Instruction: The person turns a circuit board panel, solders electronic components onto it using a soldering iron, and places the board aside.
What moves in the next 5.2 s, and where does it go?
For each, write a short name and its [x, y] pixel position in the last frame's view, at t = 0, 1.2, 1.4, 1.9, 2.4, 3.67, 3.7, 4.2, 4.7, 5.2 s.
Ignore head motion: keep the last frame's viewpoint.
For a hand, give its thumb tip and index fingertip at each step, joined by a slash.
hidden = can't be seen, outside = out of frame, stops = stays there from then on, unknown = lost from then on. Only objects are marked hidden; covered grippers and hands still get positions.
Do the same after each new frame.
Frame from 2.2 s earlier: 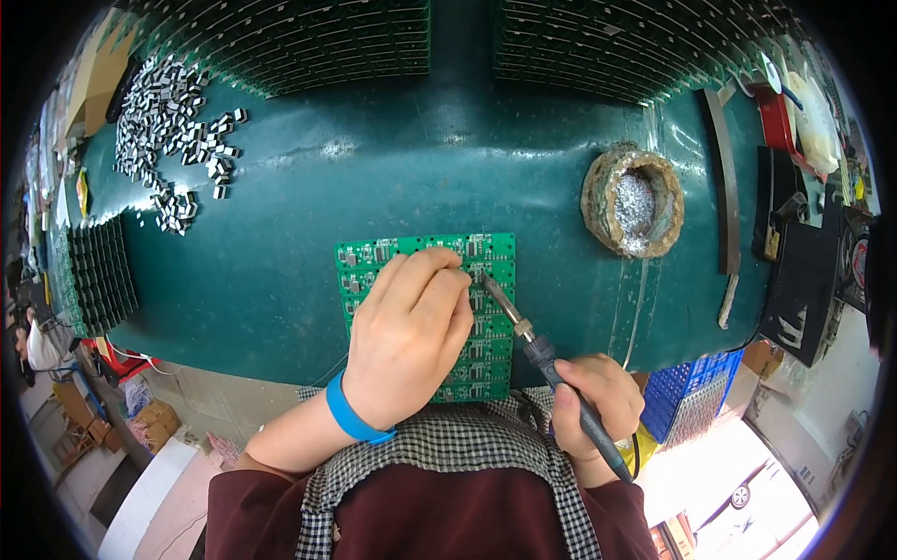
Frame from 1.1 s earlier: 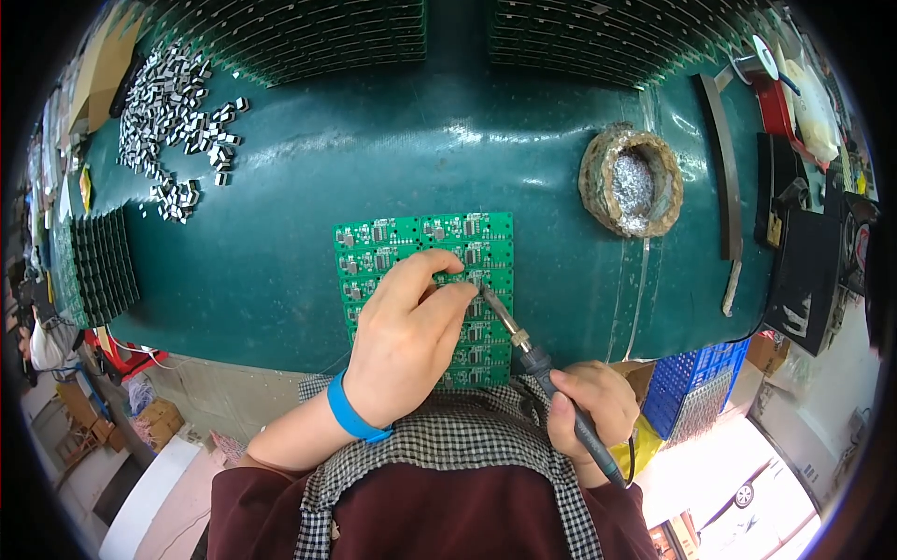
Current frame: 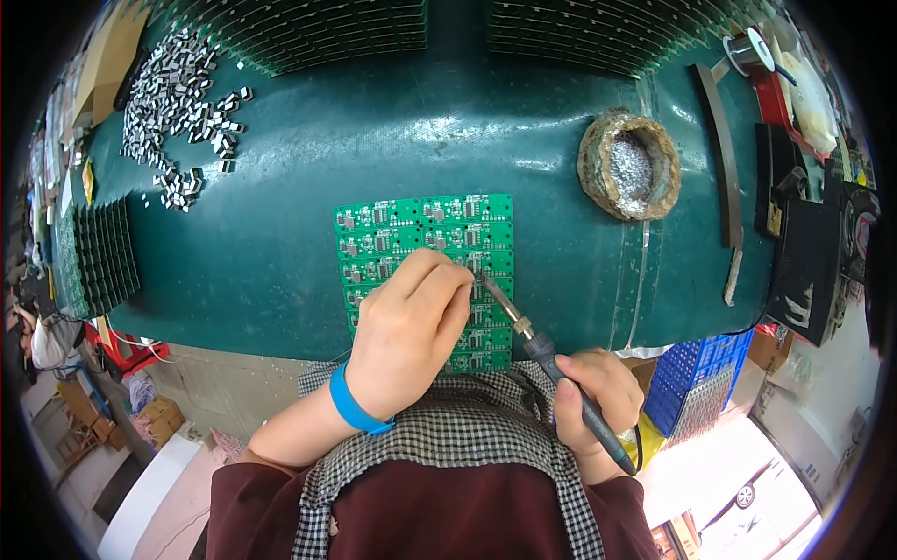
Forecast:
soldering iron: [548, 361] [550, 391] [552, 389] [616, 372] [546, 398] [539, 399] [539, 401] [553, 414] [541, 417] [541, 430]
thin solder wire: [475, 279] [480, 306] [472, 307] [469, 335] [471, 317] [475, 315] [475, 317] [473, 334] [473, 333] [472, 350]
left hand: [458, 293]/[462, 282] [460, 315]/[461, 307] [456, 322]/[457, 313] [447, 348]/[447, 342] [456, 331]/[454, 328] [458, 327]/[460, 319] [457, 327]/[460, 320] [448, 348]/[455, 342] [452, 348]/[459, 340] [460, 357]/[460, 350]
right hand: [556, 376]/[563, 358] [555, 400]/[562, 386] [564, 403]/[571, 386] [592, 391]/[622, 371] [552, 408]/[561, 390] [546, 414]/[551, 395] [545, 415]/[551, 396] [559, 429]/[565, 409] [545, 427]/[548, 409] [549, 439]/[551, 423]

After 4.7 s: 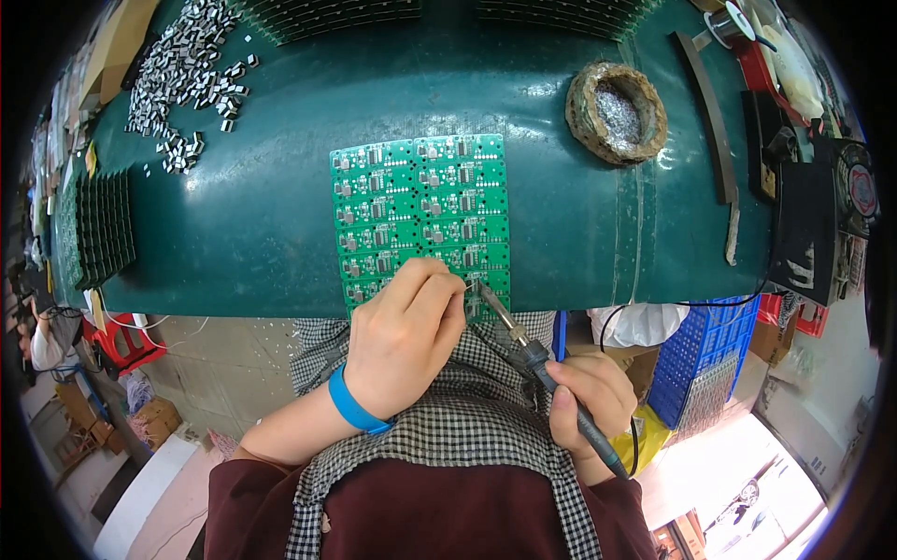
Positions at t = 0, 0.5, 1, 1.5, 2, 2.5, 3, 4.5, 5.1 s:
soldering iron: [545, 372] [546, 388] [538, 392] [535, 398] [544, 349] [473, 249] [462, 245] [470, 303] [459, 290]
thin solder wire: [469, 283] [469, 300] [469, 305] [474, 308] [212, 195] [363, 174] [376, 163] [380, 215] [384, 199]
left hand: [448, 301]/[455, 288] [456, 308]/[455, 298] [450, 323]/[456, 311] [462, 324]/[463, 314] [215, 208]/[212, 206] [362, 182]/[354, 177] [368, 177]/[360, 171] [368, 229]/[366, 216] [370, 214]/[369, 202]
right hand: [551, 384]/[552, 362] [556, 399]/[557, 379] [549, 404]/[548, 383] [549, 413]/[548, 394] [557, 381]/[567, 348] [480, 256]/[486, 234] [464, 255]/[473, 229] [484, 310]/[483, 290] [468, 298]/[470, 276]

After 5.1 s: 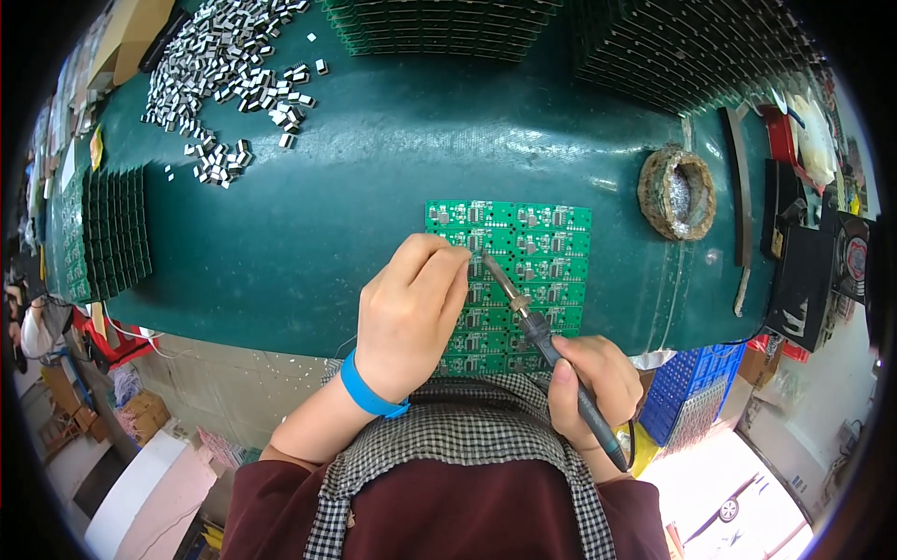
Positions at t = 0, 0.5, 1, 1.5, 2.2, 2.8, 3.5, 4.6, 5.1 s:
soldering iron: [548, 350] [550, 361] [544, 374] [543, 384] [544, 388] [545, 405] [536, 408] [542, 420] [534, 423]
thin solder wire: [474, 253] [471, 270] [478, 276] [471, 294] [471, 292] [466, 324] [473, 317] [465, 348] [468, 339]
left hand: [455, 265]/[462, 257] [451, 284]/[459, 276] [454, 289]/[463, 278] [455, 305]/[459, 298] [453, 303]/[457, 298] [448, 333]/[454, 328] [455, 333]/[462, 320] [449, 355]/[453, 352] [451, 347]/[457, 342]
right hand: [553, 357]/[560, 339] [562, 372]/[564, 355] [548, 379]/[555, 363] [554, 392]/[558, 375] [549, 392]/[556, 379] [552, 412]/[558, 398] [542, 412]/[544, 400] [550, 424]/[555, 415] [538, 426]/[543, 415]

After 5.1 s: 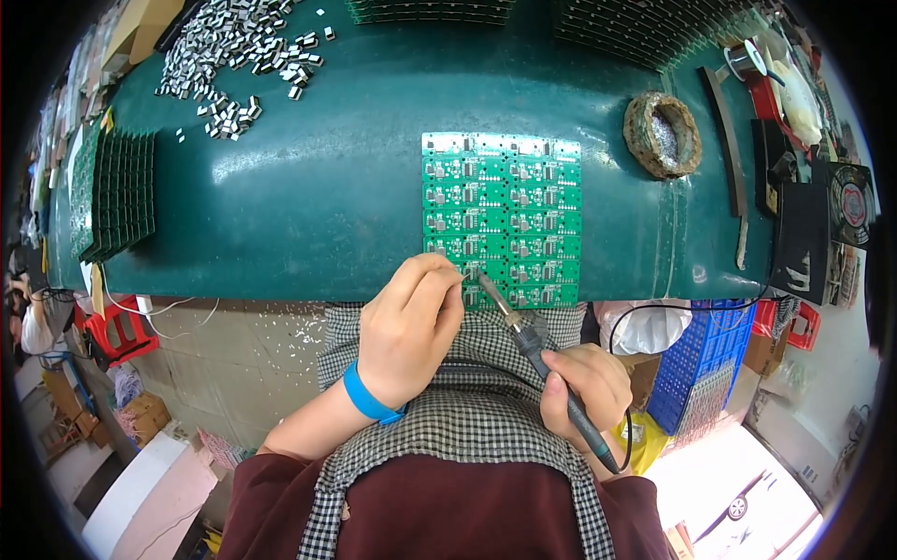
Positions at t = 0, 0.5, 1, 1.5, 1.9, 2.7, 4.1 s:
soldering iron: [541, 364] [539, 380] [538, 384] [535, 394] [542, 388] [543, 366] [698, 358]
green circuit board panel: [503, 220] [503, 220] [503, 220] [503, 220] [503, 220] [504, 217] [542, 252]
thin solder wire: [467, 276] [471, 296] [467, 294] [473, 300] [460, 302] [433, 275] hidden
left hand: [450, 287]/[455, 277] [452, 301]/[454, 292] [452, 303]/[456, 296] [462, 313]/[466, 304] [450, 309]/[443, 301] [420, 280]/[419, 277] [441, 331]/[422, 282]
right hand: [546, 369]/[550, 353] [546, 386]/[549, 375] [544, 386]/[546, 375] [544, 397]/[545, 387] [548, 393]/[551, 382] [546, 372]/[553, 357] [628, 346]/[683, 351]

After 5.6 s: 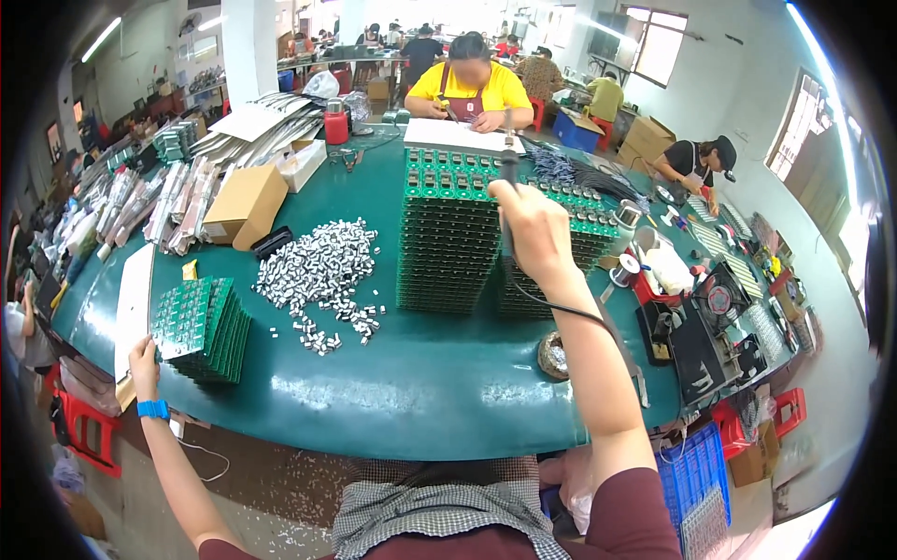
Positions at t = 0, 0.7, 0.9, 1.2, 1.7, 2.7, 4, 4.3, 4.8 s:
soldering iron: [507, 189] [507, 153] [569, 184] [611, 406] [672, 479] [552, 419] [542, 427] [507, 417] [460, 420]
green circuit board panel: [451, 174] [464, 138] [462, 151] [499, 429] [568, 489] [482, 446] [479, 454] stops
left hand: [148, 338]/[150, 332] [120, 377]/[121, 363] [211, 378]/[206, 354] [415, 420]/[424, 402] [497, 479]/[514, 467] [419, 458]/[433, 442] [429, 474]/[438, 462] stops
right hand: [507, 207]/[502, 193] [506, 171]/[497, 150] [557, 211]/[551, 185] [584, 418]/[583, 413] [634, 487]/[643, 485] [529, 439]/[530, 432] [530, 448]/[528, 435] [506, 445]/[507, 435] [472, 449]/[465, 439]

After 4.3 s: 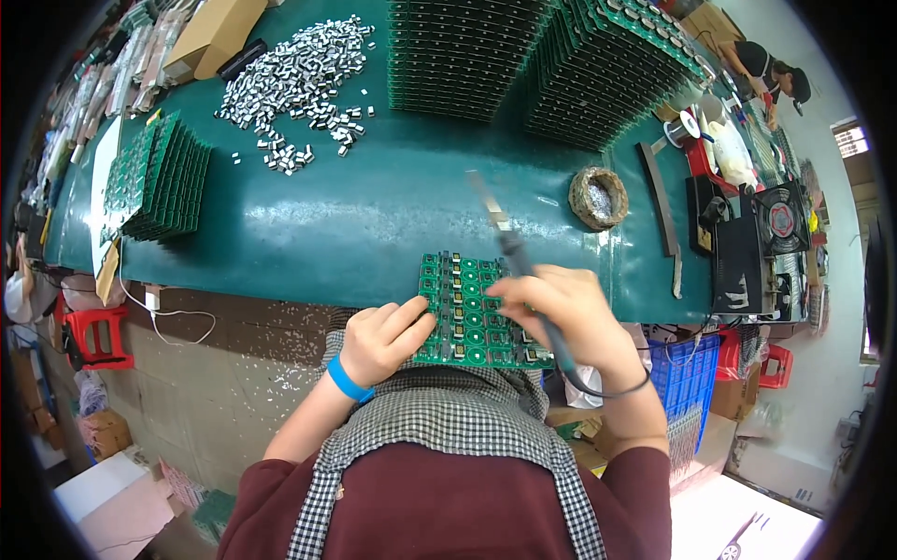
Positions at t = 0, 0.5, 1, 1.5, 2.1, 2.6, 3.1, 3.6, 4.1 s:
soldering iron: [523, 270] [459, 263] [485, 252] [500, 248] [477, 235] [472, 250] [554, 240] [479, 236] [468, 234]
left hand: [416, 331]/[429, 317] [418, 336]/[429, 321] [418, 335]/[429, 321] [416, 335]/[428, 320] [415, 335]/[427, 320] [416, 333]/[428, 318] [415, 334]/[427, 319] [411, 338]/[422, 329] [414, 347]/[425, 343]
right hand: [516, 308]/[519, 297] [470, 306]/[462, 292] [485, 303]/[477, 286] [494, 287]/[483, 269] [473, 276]/[467, 253] [464, 290]/[461, 269] [534, 284]/[541, 266] [476, 268]/[475, 248] [461, 272]/[459, 253]

